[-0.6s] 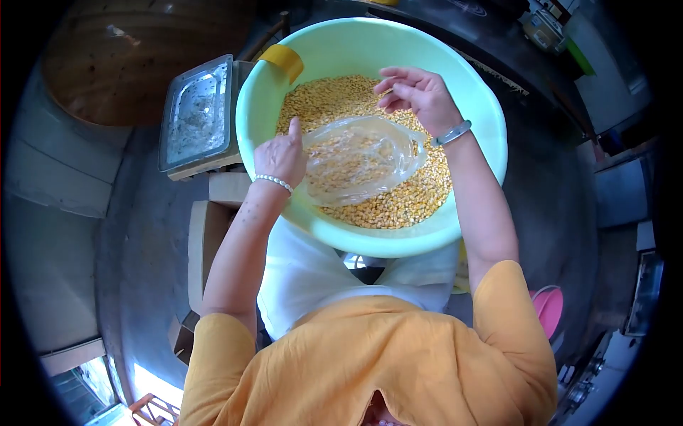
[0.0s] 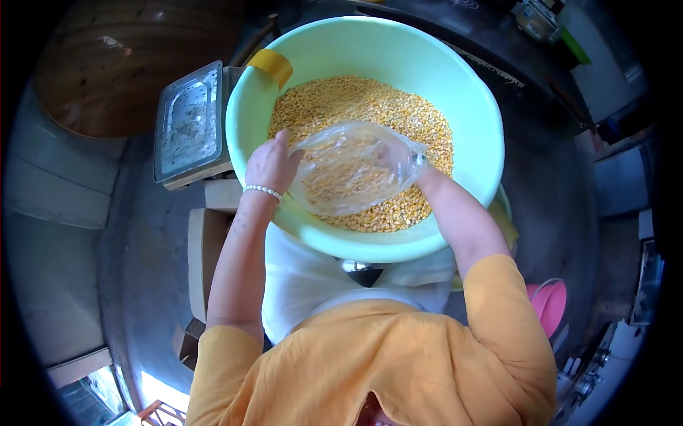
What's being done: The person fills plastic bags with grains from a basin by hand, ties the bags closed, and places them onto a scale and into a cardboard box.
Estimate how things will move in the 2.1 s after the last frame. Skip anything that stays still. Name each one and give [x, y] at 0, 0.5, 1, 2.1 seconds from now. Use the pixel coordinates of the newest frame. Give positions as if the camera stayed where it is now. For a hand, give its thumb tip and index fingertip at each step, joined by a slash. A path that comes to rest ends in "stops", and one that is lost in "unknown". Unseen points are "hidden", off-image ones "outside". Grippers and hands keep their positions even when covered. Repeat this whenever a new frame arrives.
left hand: [297, 155]/[287, 138] [299, 156]/[287, 151] stops
right hand: [381, 150]/[378, 138] [375, 153]/[370, 142] [397, 106]/[398, 115] [335, 138]/[321, 128]

